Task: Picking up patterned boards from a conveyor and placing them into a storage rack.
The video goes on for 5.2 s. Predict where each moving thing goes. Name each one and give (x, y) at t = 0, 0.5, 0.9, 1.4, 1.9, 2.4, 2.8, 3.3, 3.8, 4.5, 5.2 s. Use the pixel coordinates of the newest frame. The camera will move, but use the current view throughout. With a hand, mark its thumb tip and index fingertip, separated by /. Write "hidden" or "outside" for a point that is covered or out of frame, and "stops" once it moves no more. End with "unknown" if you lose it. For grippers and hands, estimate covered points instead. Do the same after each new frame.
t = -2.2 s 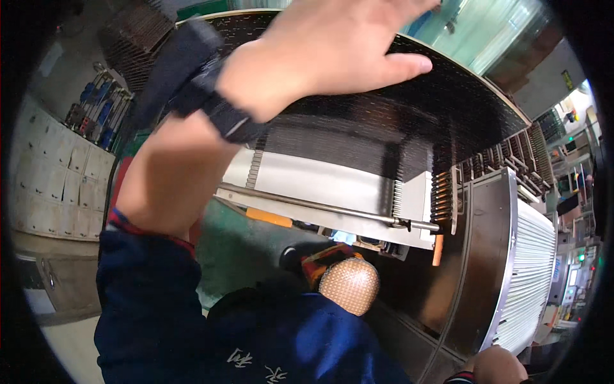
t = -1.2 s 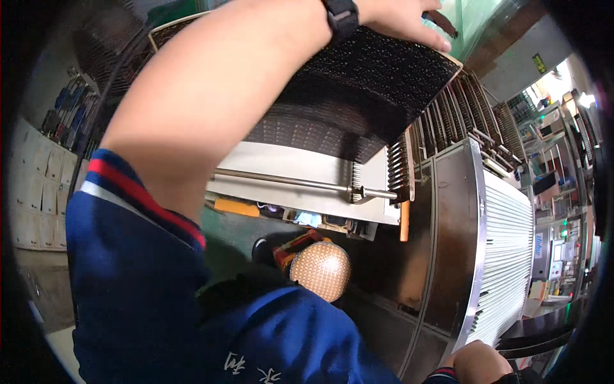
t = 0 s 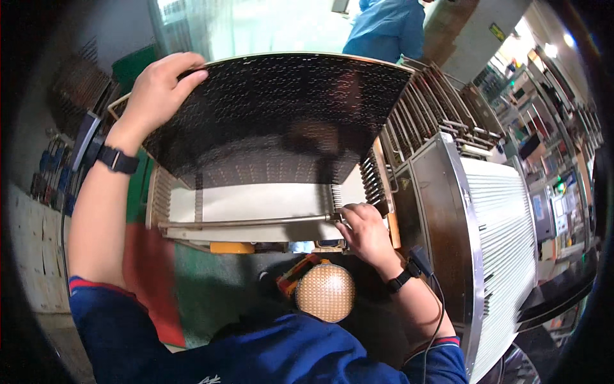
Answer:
black patterned board: (273, 115) (282, 120) (282, 139) (276, 149) stops
black patterned board: hidden hidden hidden hidden hidden (563, 280) (563, 280) (563, 280) (571, 275) (545, 278) (503, 274)
left hand: (201, 74)/(198, 63) (194, 78)/(193, 67) (210, 106)/(213, 93) (328, 229)/(325, 215) (337, 224)/(327, 218) (303, 210)/(305, 212) (301, 198)/(300, 196) (330, 204)/(332, 176) (481, 277)/(492, 264) (493, 272)/(492, 260) (482, 203)/(492, 216)
right hand: (339, 226)/(343, 211) (340, 225)/(336, 215) (326, 218)/(333, 215) (342, 221)/(347, 200) (483, 272)/(490, 262) (475, 266)/(482, 257) (474, 266)/(482, 258) (521, 279)/(538, 276) (548, 276)/(558, 286) (554, 282)/(560, 275) (538, 307)/(553, 309)

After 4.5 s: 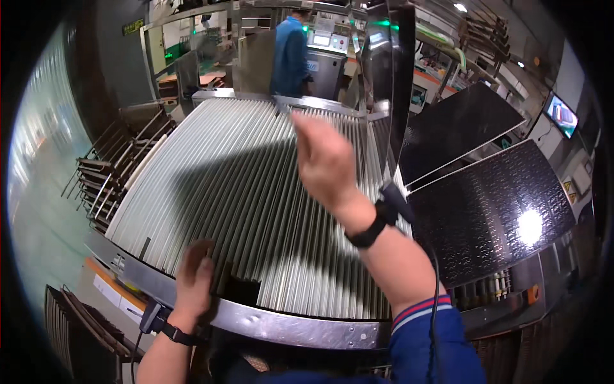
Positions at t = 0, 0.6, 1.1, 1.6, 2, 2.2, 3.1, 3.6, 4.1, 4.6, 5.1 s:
black patterned board: (264, 163) (222, 244) (236, 232) (233, 233) (228, 238) (214, 244) hidden hidden hidden hidden hidden
black patterned board: (393, 86) (393, 86) (389, 82) (407, 83) (413, 72) (377, 69) (218, 284) (241, 270) (241, 266) hidden hidden
black patterned board: (489, 211) (489, 211) (489, 211) (489, 211) (489, 211) (489, 211) (489, 211) (489, 211) (514, 201) (243, 256) (239, 275)
left hand: (212, 260)/(208, 244) (127, 248)/(148, 234) (135, 247)/(152, 234) (144, 246)/(155, 229) (163, 250)/(157, 226) (154, 260)/(147, 233) (113, 315)/(133, 303) (135, 297)/(151, 293) (137, 294)/(148, 287) (118, 291)/(131, 280) (160, 300)/(156, 281)
right hand: (306, 124)/(299, 108) (350, 157)/(377, 122) (391, 97)/(436, 87) (419, 88)/(426, 97) (455, 44)/(459, 40) (469, 8)/outside (160, 183)/(154, 164) (524, 255)/(553, 250) (500, 237)/(494, 233) (280, 289)/(266, 273) (471, 162)/(474, 161)

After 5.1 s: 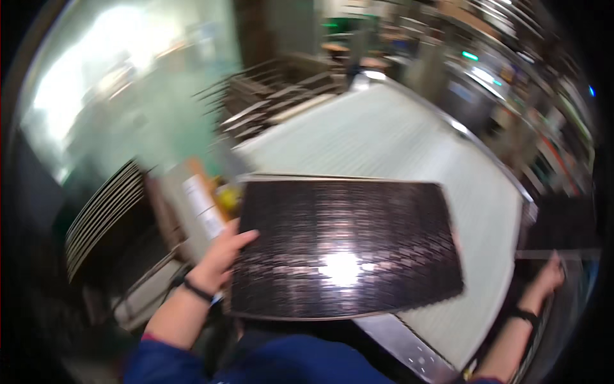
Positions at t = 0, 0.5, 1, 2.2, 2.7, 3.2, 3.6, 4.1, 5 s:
black patterned board: (345, 250) (314, 242) (330, 245) hidden hidden hidden hidden hidden hidden
black patterned board: (561, 226) (556, 204) hidden (351, 246) (345, 244) (347, 256) hidden hidden hidden
black patterned board: (520, 300) (520, 300) (520, 300) (521, 288) (528, 292) (562, 155) (351, 199) (331, 243) (369, 191)
left hand: (257, 235)/(259, 217) (245, 228)/(250, 218) (234, 222)/(252, 219) (230, 231)/(245, 234) (230, 227)/(243, 227) (226, 219)/(214, 178) (188, 229)/(202, 197) (230, 231)/(242, 226) (229, 204)/(228, 174)
right hand: (557, 252)/(558, 252) (558, 220)/(557, 221) unknown

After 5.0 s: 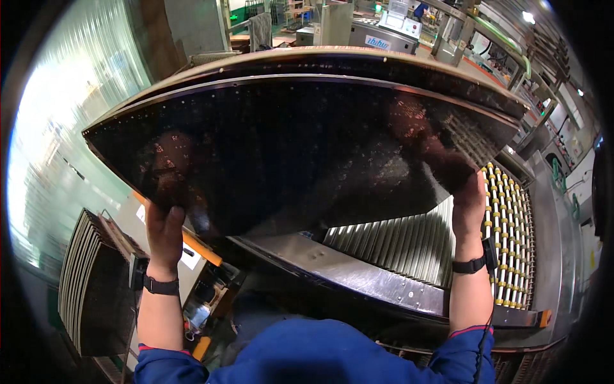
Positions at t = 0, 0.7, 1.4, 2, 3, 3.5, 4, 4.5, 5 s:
black patterned board: (302, 154) (342, 166) (71, 316) (72, 301) hidden (53, 323) (51, 281) (53, 300) (53, 323)
left hand: (180, 207)/(171, 180) (174, 206)/(164, 194) (118, 334)/(123, 324) (97, 357)/(99, 351) (74, 352)/(68, 346) (82, 356)/(75, 351) unknown
right hand: (473, 178)/(466, 160) (429, 207)/(427, 188) (361, 112)/(316, 67) (136, 216)/(120, 187) (138, 190)/(124, 174) (125, 201)/(111, 186) (107, 224)/(103, 212) (139, 212)/(132, 194) (128, 215)/(121, 204)

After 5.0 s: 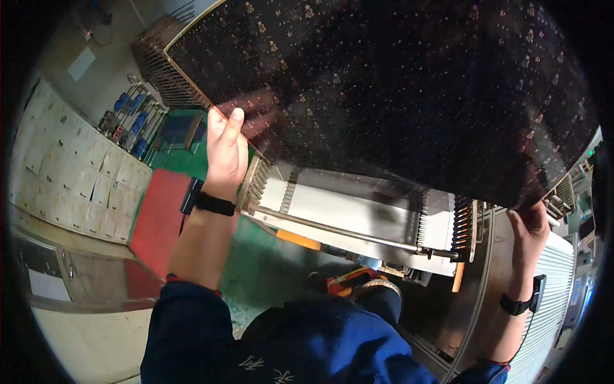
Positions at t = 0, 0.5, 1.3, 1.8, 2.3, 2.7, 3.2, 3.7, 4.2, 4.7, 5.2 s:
black patterned board: (384, 91) (395, 91) (384, 96) (396, 96) (415, 104) (412, 100) (384, 97) (379, 104) (416, 111) (388, 99) (387, 96)
left hand: (243, 109)/(238, 92) (242, 119)/(240, 111) (237, 114)/(234, 99) (241, 120)/(240, 112) (232, 125)/(230, 116) (225, 119)/(227, 108) (235, 116)/(232, 103) (229, 127)/(223, 111) (227, 127)/(223, 117) (224, 121)/(230, 107) (224, 124)/(224, 113)
right hand: (514, 213)/(524, 202) (496, 206)/(509, 196) (507, 220)/(520, 213) (491, 211)/(502, 204) (481, 212)/(494, 209) (499, 205)/(509, 203) (509, 224)/(523, 212) (502, 224)/(512, 206) (477, 214)/(486, 210) (512, 232)/(525, 213) (502, 221)/(515, 206)

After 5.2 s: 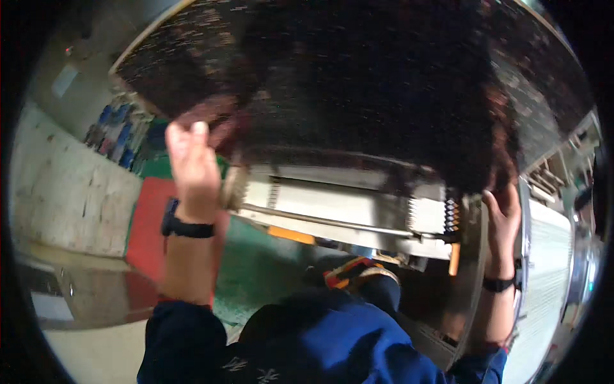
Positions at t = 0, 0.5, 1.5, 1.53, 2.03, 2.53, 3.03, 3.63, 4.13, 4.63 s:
black patterned board: (355, 82) (363, 82) (367, 90) (364, 90) (329, 101) (378, 100) (366, 108) (362, 108) (372, 121) (352, 131)
left hand: (198, 128)/(198, 118) (191, 117)/(186, 114) (178, 138)/(174, 126) (181, 137)/(176, 125) (180, 140)/(182, 122) (181, 148)/(180, 130) (186, 147)/(184, 134) (190, 148)/(188, 138) (190, 151)/(182, 137) (209, 164)/(196, 147)
right hand: (487, 193)/(498, 177) (471, 195)/(482, 190) (463, 194)/(476, 186) (470, 197)/(484, 188) (486, 209)/(490, 192) (463, 200)/(468, 195) (456, 208)/(467, 207) (474, 212)/(480, 201) (461, 214)/(469, 211) (480, 220)/(485, 217)

